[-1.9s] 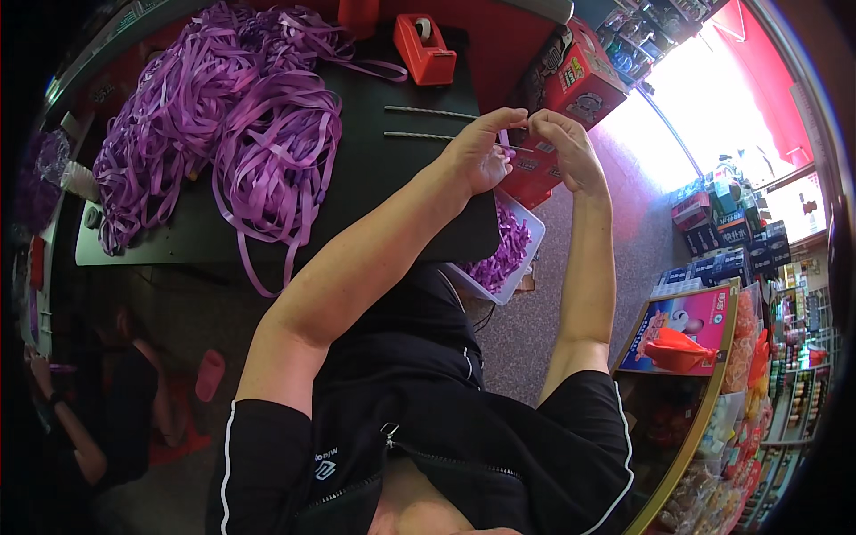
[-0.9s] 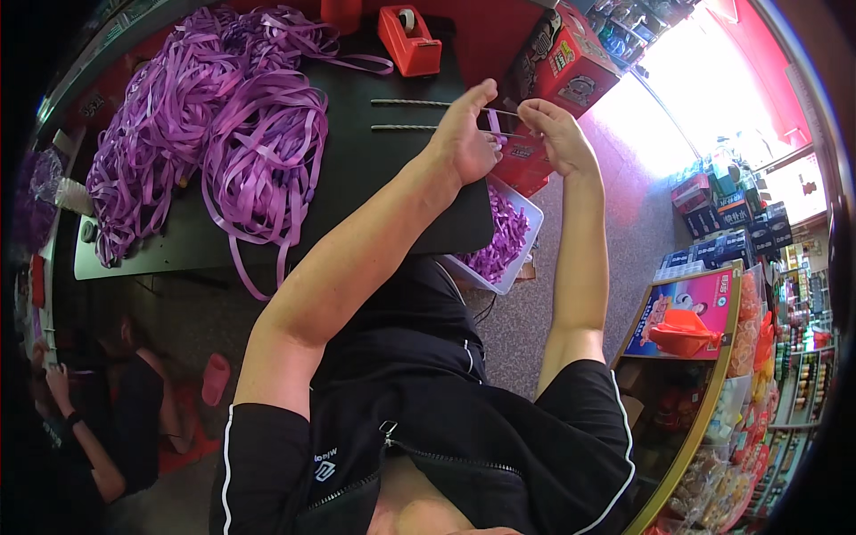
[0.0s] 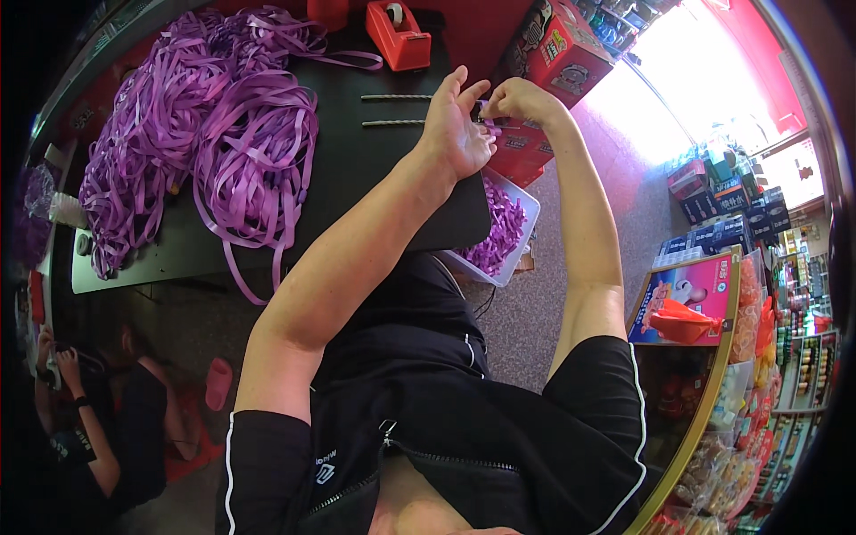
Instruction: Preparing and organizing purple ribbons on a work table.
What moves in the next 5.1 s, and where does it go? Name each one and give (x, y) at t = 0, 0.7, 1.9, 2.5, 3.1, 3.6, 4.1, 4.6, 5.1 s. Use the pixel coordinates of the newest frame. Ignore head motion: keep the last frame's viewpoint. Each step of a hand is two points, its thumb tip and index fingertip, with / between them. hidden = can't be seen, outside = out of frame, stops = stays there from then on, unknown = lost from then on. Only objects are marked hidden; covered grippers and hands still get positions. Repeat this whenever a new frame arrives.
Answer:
right hand: (481, 114)/(493, 115) (493, 120)/(477, 121) (517, 92)/(496, 115) (512, 106)/(502, 120) (523, 139)/(489, 129) (524, 141)/(483, 123) (529, 135)/(483, 119) (518, 111)/(496, 121) (507, 111)/(506, 117)

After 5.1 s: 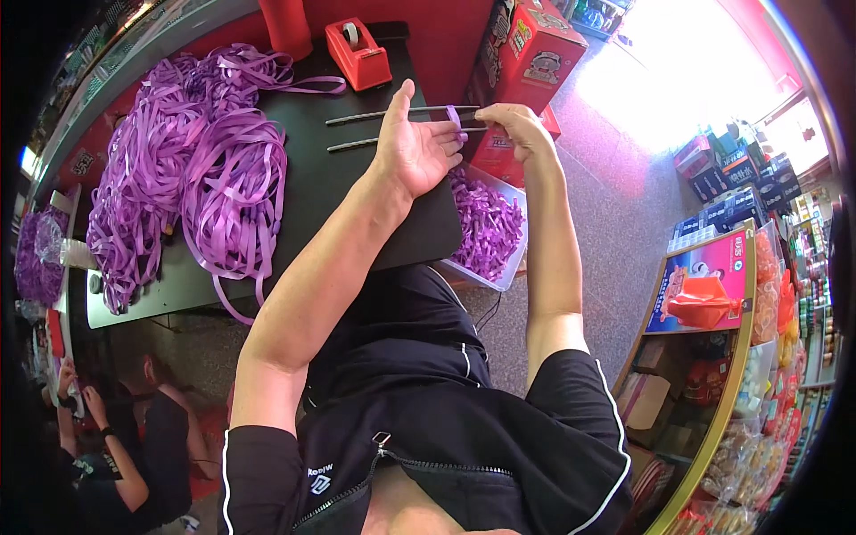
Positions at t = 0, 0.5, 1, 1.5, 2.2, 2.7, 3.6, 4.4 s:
purple ribbon: (456, 124) (453, 124) (456, 126) (458, 124) (458, 123) (464, 134) (489, 128) hidden
right hand: (480, 112)/(480, 119) (447, 125)/(439, 124) (466, 125)/(456, 131) (456, 115)/(471, 119) (466, 122)/(468, 126) (455, 117)/(453, 127) (474, 109)/(468, 104) (563, 122)/(551, 116)

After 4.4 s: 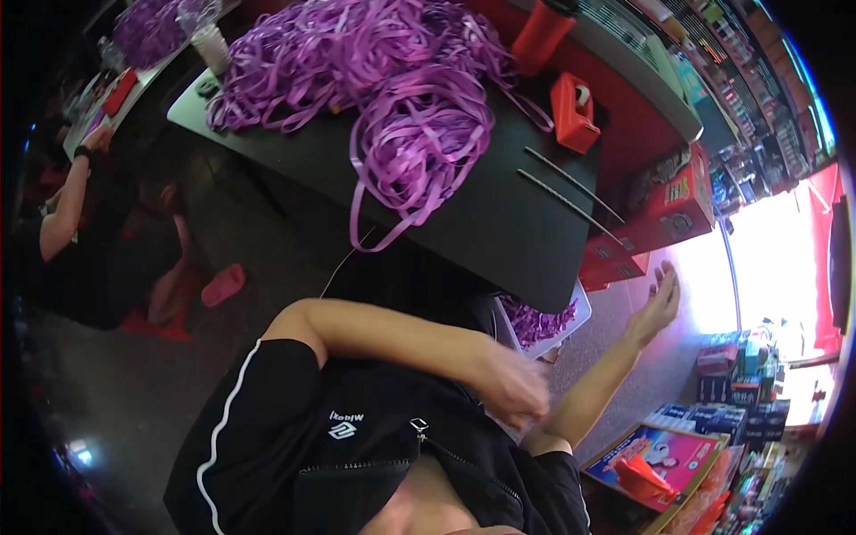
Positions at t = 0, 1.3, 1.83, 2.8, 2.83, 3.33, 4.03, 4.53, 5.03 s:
purple ribbon: hidden hidden hidden (587, 171) (587, 172) (696, 214) (696, 279) (642, 276) (615, 226)
left hand: (523, 414)/(528, 404) (391, 321)/(395, 288) (377, 325)/(384, 312) (511, 168)/(535, 154) (510, 170)/(528, 161) (399, 35)/(388, 45) (638, 273)/(633, 276) (656, 274)/(654, 273) (625, 191)/(631, 186)
right hand: (668, 274)/(661, 263) (468, 152)/(472, 138) (456, 103)/(455, 95) (701, 107)/(687, 94) (716, 118)/(705, 105) (747, 203)/(748, 210) (767, 288)/(767, 292) (646, 295)/(644, 283) (622, 230)/(617, 226)

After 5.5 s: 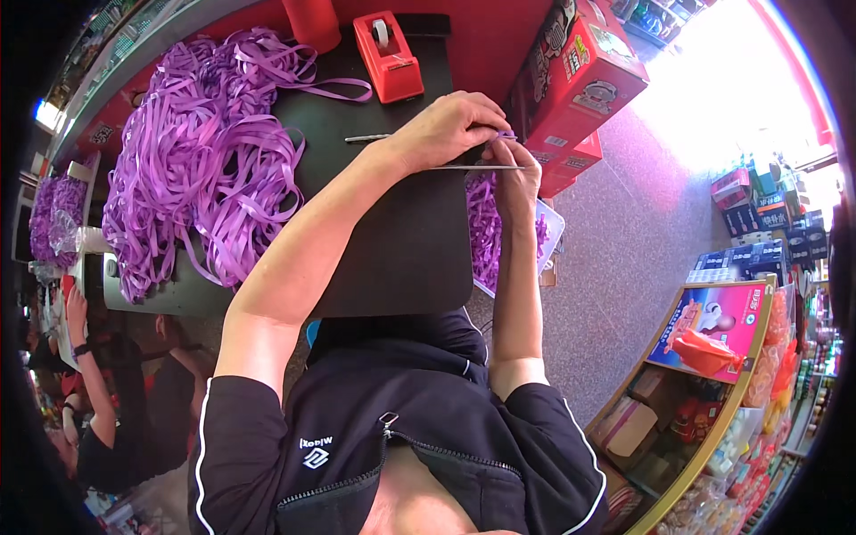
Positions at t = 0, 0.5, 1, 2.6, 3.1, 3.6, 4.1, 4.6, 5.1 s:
purple ribbon: (504, 138) (482, 141) (477, 152) (478, 156) (473, 176) (460, 185) (460, 179) (471, 178) (458, 181)
left hand: (493, 132)/(499, 125) (481, 131)/(484, 126) (475, 134)/(477, 128) (479, 138)/(479, 131) (475, 135)/(476, 129) (473, 134)/(474, 126) unknown
right hand: (497, 143)/(489, 140) (483, 147)/(476, 147) (498, 150)/(487, 141) (473, 164)/(471, 160) (466, 223)/(468, 221) (449, 241)/(448, 240) (472, 228)/(468, 227) (475, 224)/(473, 222) (451, 221)/(454, 220)

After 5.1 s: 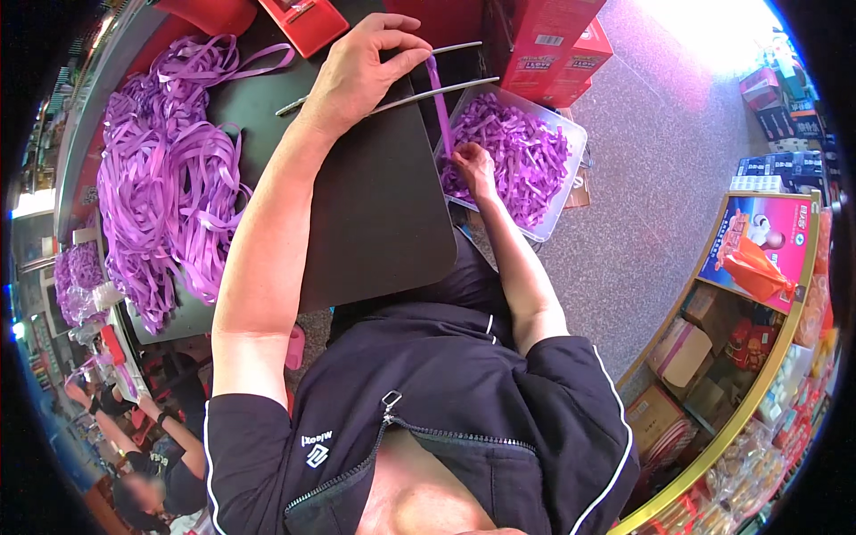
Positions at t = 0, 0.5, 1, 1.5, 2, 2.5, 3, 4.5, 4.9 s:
purple ribbon: (441, 110) (443, 119) (488, 153) (472, 194) (505, 123) (513, 155) (488, 191) (509, 165) outside
left hand: (421, 54)/(422, 46) (422, 50)/(420, 44) (433, 42)/(434, 37) (438, 42)/(436, 37) (445, 43)/(441, 40) (449, 45)/(442, 42) (441, 42)/(432, 41) (444, 40)/(434, 42) (436, 48)/(433, 45)
right hand: (453, 154)/(458, 151) (456, 183)/(458, 175) (523, 261)/(524, 253) (495, 335)/(492, 322) (612, 370)/(559, 292) (531, 411)/(557, 313) (503, 339)/(504, 327) (536, 388)/(539, 332) unknown

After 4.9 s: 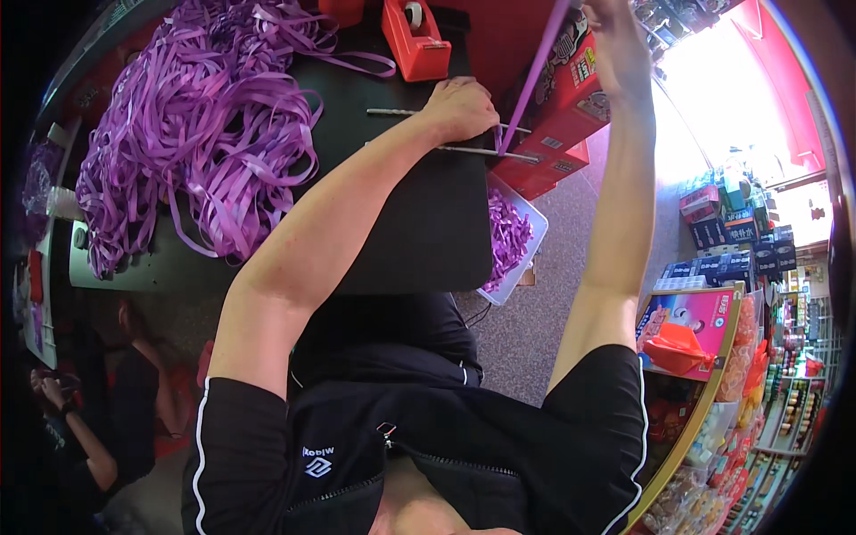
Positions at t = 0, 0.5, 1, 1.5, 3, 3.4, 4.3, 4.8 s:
purple ribbon: (530, 83) (485, 111) (484, 159) (496, 193) (495, 137) (497, 146) stops
left hand: (489, 122)/(483, 118) (474, 135)/(479, 129) (478, 130)/(482, 124) (485, 131)/(488, 124) (484, 128)/(486, 118) (487, 132)/(490, 124) (507, 115)/(505, 103) (516, 104)/(527, 135)
right hand: outside (506, 48)/(473, 56) (483, 204)/(470, 210) (520, 268)/(497, 260) (517, 87)/(488, 98) (502, 164)/(492, 157) (523, 139)/(499, 162) (514, 135)/(493, 159)

